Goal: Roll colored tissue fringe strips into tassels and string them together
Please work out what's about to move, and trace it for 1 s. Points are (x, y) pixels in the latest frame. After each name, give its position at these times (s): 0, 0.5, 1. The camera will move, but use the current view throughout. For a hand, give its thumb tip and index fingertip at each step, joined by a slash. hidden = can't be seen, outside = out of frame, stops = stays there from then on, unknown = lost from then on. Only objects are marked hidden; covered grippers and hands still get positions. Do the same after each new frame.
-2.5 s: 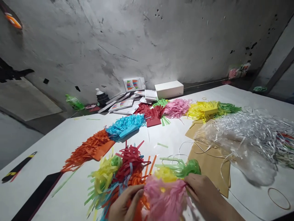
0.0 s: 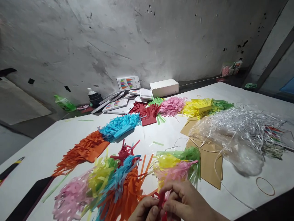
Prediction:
pink tissue tassel: (177, 173) (177, 173) (174, 178)
red tissue tassel: (162, 206) (163, 206) (173, 201)
green tissue tassel: (187, 157) (187, 157) (177, 156)
right hand: (160, 208)/(158, 198) (160, 208)/(156, 204) (189, 152)/(187, 158)

